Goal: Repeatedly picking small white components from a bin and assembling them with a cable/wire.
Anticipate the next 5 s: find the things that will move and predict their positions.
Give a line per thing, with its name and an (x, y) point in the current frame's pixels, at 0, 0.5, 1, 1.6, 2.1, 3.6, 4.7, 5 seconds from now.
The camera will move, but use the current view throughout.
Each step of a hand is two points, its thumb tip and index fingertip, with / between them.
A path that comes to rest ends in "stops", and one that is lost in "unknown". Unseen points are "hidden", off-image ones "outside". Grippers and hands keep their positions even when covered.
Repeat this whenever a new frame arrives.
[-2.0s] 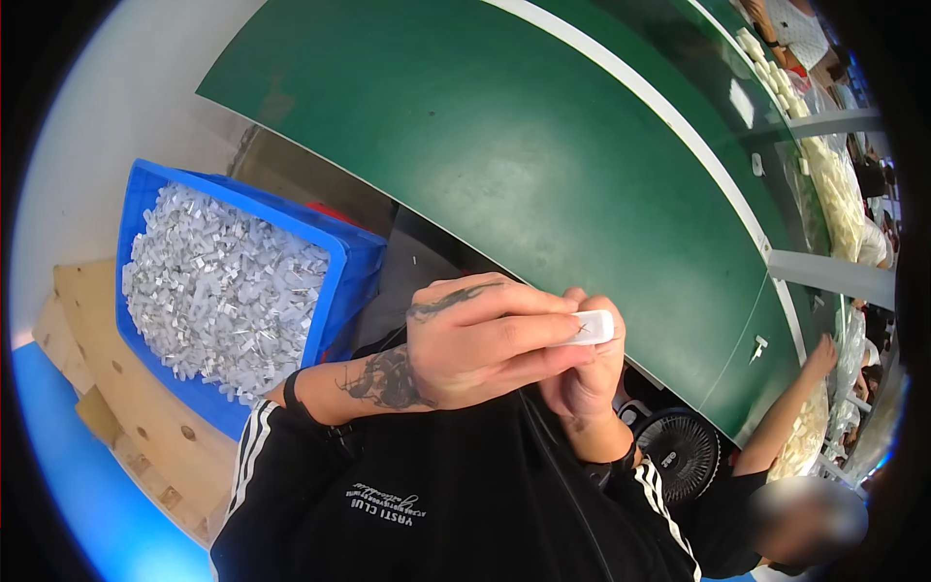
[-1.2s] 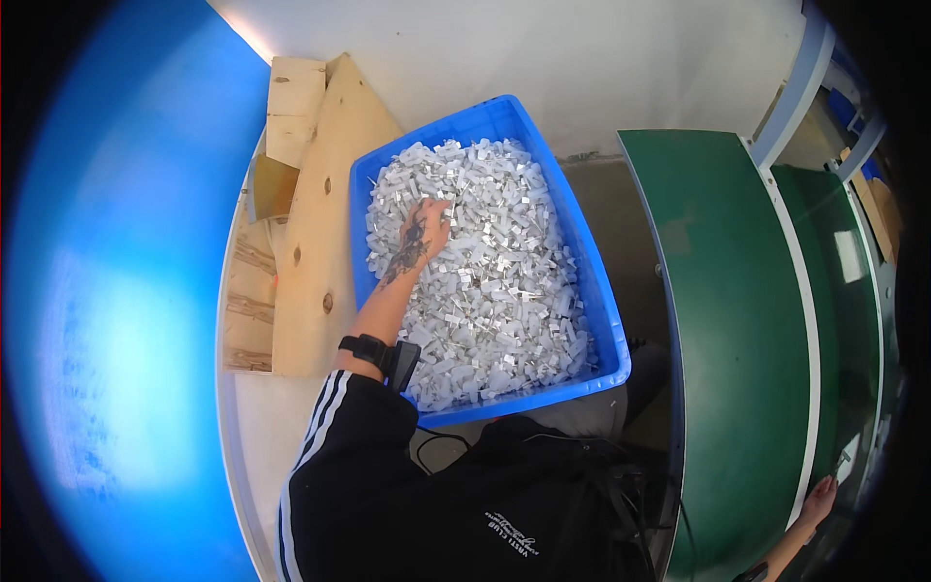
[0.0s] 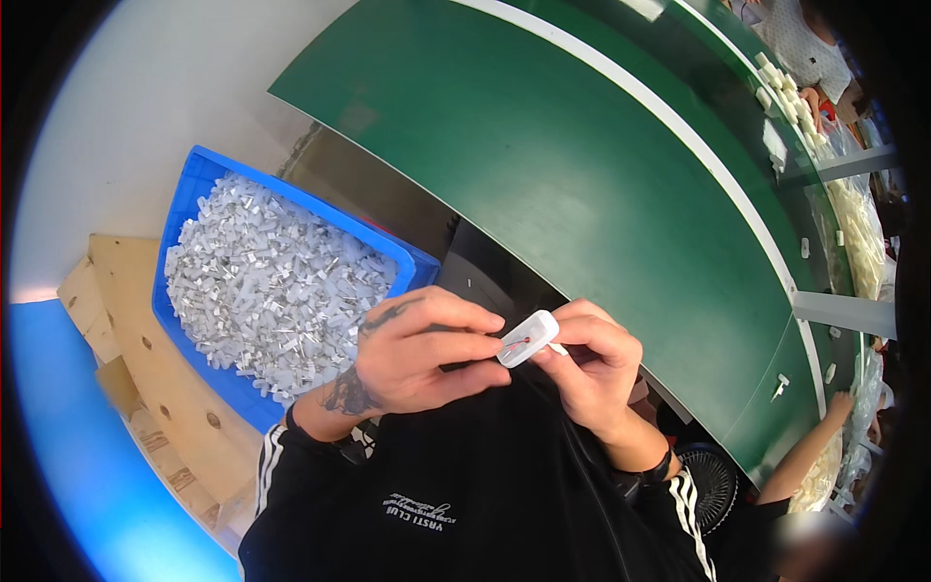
white plastic component with wires: (528, 338) (573, 349) (606, 365) (603, 357) (558, 320) (820, 148) hidden hidden
left hand: (506, 371)/(495, 344) (551, 356)/(553, 338) (592, 376)/(607, 343) (585, 360)/(615, 340) (548, 343)/(546, 317) (362, 423)/(370, 342) (185, 333)/(178, 328) (200, 264)/(195, 253)
right hand: (528, 347)/(535, 333) (557, 351)/(568, 341) (593, 365)/(595, 356) (618, 347)/(598, 340) (585, 314)/(580, 317) (842, 179)/(837, 178) unknown

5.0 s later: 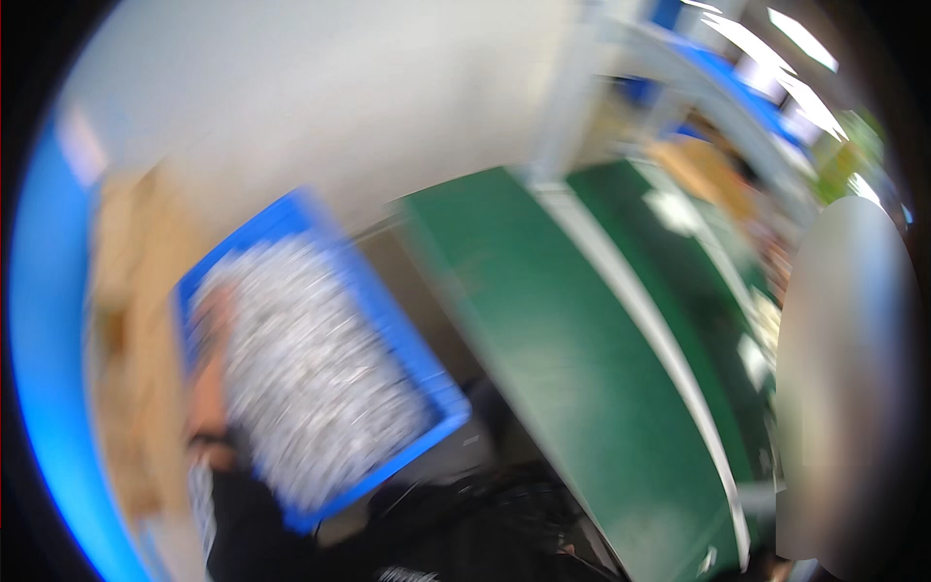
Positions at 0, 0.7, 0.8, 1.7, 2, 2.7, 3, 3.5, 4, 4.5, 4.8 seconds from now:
white plastic component with wires: hidden hidden (511, 407) (672, 493) (612, 497) (690, 487) (679, 475) (667, 480) (663, 477) (680, 459) (745, 393)
left hand: (238, 299)/(238, 286) (317, 340)/(312, 319) (459, 408)/(457, 391) (584, 507)/(596, 495) (567, 469)/(572, 464) (617, 526)/(631, 496) (611, 524)/(626, 501) (611, 531)/(627, 511) (617, 531)/(629, 514) (551, 489)/(556, 463) (313, 358)/(306, 347)
right hand: (887, 328)/(888, 326) (611, 469)/(626, 442) (553, 486)/(578, 442) (605, 512)/(608, 505) (586, 502)/(592, 494) (615, 519)/(612, 511) (618, 523)/(614, 518) (617, 530)/(611, 526) (623, 528)/(621, 524) (696, 462)/(688, 452) (755, 408)/(750, 405)

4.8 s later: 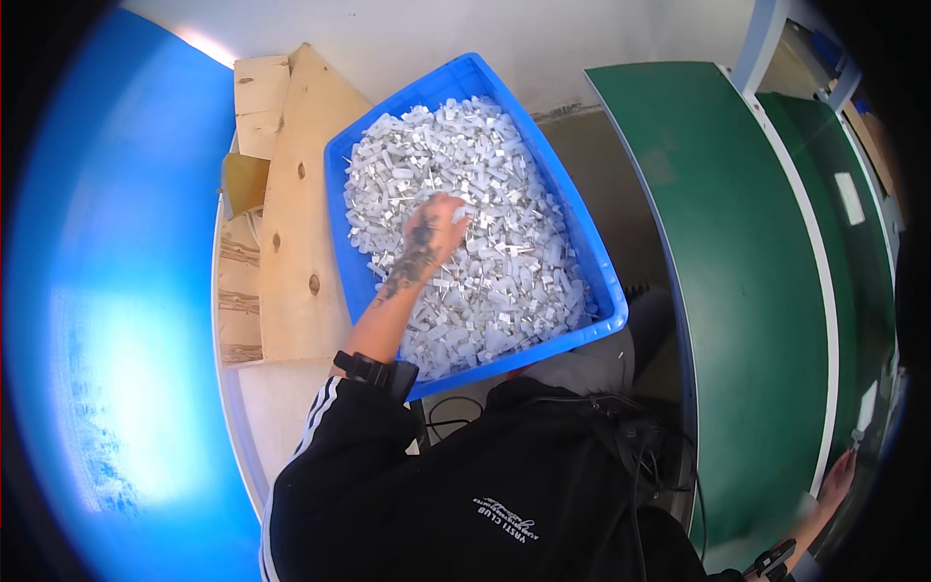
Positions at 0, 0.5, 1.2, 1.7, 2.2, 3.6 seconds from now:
white plastic component with wires: (857, 435) (856, 439) (854, 454) (854, 454) hidden hidden
white plastic component with wires: hidden hidden (706, 453) (697, 484) (690, 499) (855, 387)
left hand: (468, 218)/(463, 206) (414, 202)/(411, 194) (636, 457)/(666, 450) (671, 487)/(700, 470) (669, 505)/(703, 491) (398, 147)/(399, 139)
right hand: (853, 458)/(851, 451) (827, 492)/(834, 477) (663, 453)/(666, 443) (670, 487)/(680, 478) (667, 498)/(679, 492) (853, 408)/(853, 403)

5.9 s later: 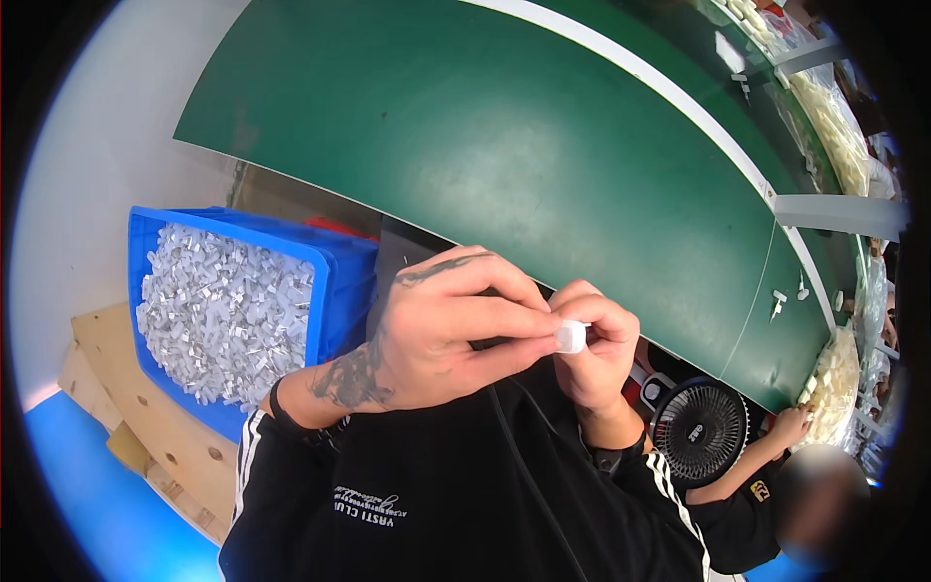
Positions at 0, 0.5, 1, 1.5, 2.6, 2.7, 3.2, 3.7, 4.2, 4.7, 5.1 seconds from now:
white plastic component with wires: (572, 336) (562, 322) (546, 318) (528, 313) outside outside stops
white plastic component with wires: hidden hidden hidden hidden hidden hidden hidden (270, 244) (495, 253) (541, 290) (565, 297)
left hand: (536, 353)/(548, 315) (558, 341)/(569, 305) (554, 338)/(558, 302) (550, 333)/(552, 300) (266, 306)/(260, 292) (190, 332)/(180, 329) (195, 132)/(179, 124) (242, 266)/(246, 247) (455, 245)/(462, 233) (488, 308)/(475, 247) (514, 317)/(502, 283)
right hand: (558, 331)/(552, 316) (575, 334)/(568, 323) (569, 330)/(565, 321) (565, 323)/(570, 316) outside outside (665, 121)/(650, 108) (361, 311)/(352, 240) (496, 282)/(514, 215) (554, 272)/(535, 277) (555, 292)/(536, 289)

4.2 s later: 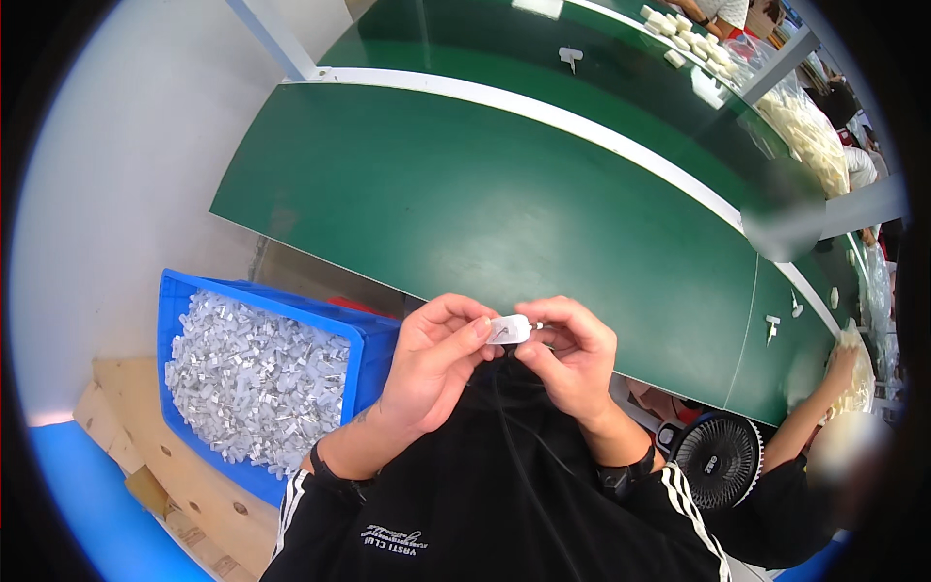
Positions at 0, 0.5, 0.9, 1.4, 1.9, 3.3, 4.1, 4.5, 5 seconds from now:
white plastic component with wires: (509, 329) (544, 356) (559, 362) (581, 370) (562, 354) (546, 73) stops
white plastic component with wires: hidden hidden hidden hidden hidden hidden (410, 358) (492, 346) (521, 372)
left hand: (478, 323)/(484, 313) (507, 370)/(495, 323) (527, 376)/(517, 350) (542, 384)/(536, 352) (519, 371)/(512, 340) (188, 402)/(184, 403) (342, 369)/(348, 355) (440, 376)/(430, 341) (462, 387)/(453, 373)
right hand: (512, 351)/(523, 296) (557, 339)/(543, 344) (560, 354)/(545, 353) (550, 374)/(551, 366) (537, 355)/(533, 350) (521, 283)/(513, 268) (387, 403)/(368, 345) (469, 365)/(464, 346) (496, 377)/(488, 366)

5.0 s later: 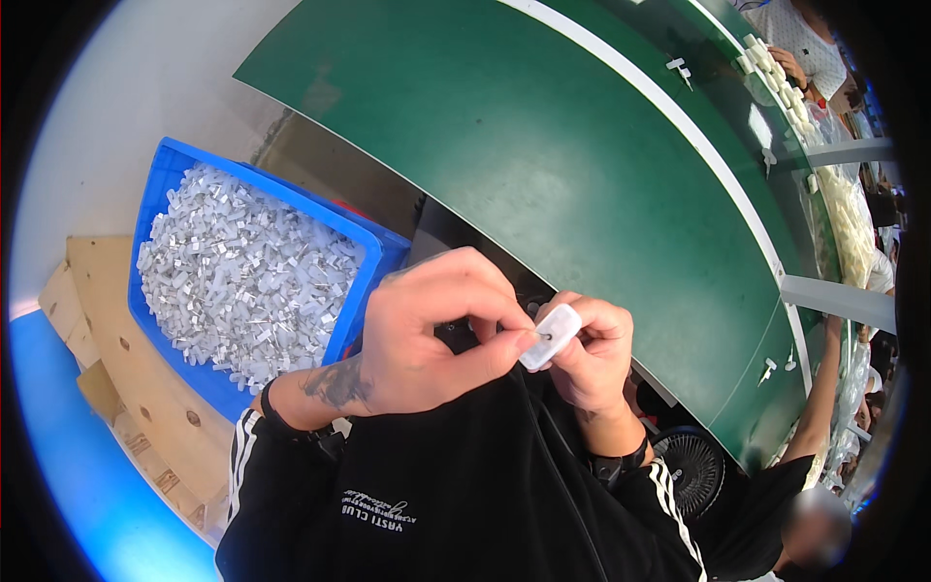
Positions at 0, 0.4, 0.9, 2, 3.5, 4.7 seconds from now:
white plastic component with wires: (550, 336) (554, 358) (574, 354) (591, 355) (661, 45) (661, 45)
left hand: (519, 346)/(519, 329) (550, 386)/(573, 321) (552, 383)/(568, 323) (556, 368)/(565, 330) (166, 303)/(156, 298) (430, 329)/(382, 251)
right hand: (551, 342)/(544, 327) (571, 333)/(546, 331) (557, 354)/(559, 338) (566, 368)/(562, 347) (735, 176)/(736, 155) (446, 338)/(438, 291)

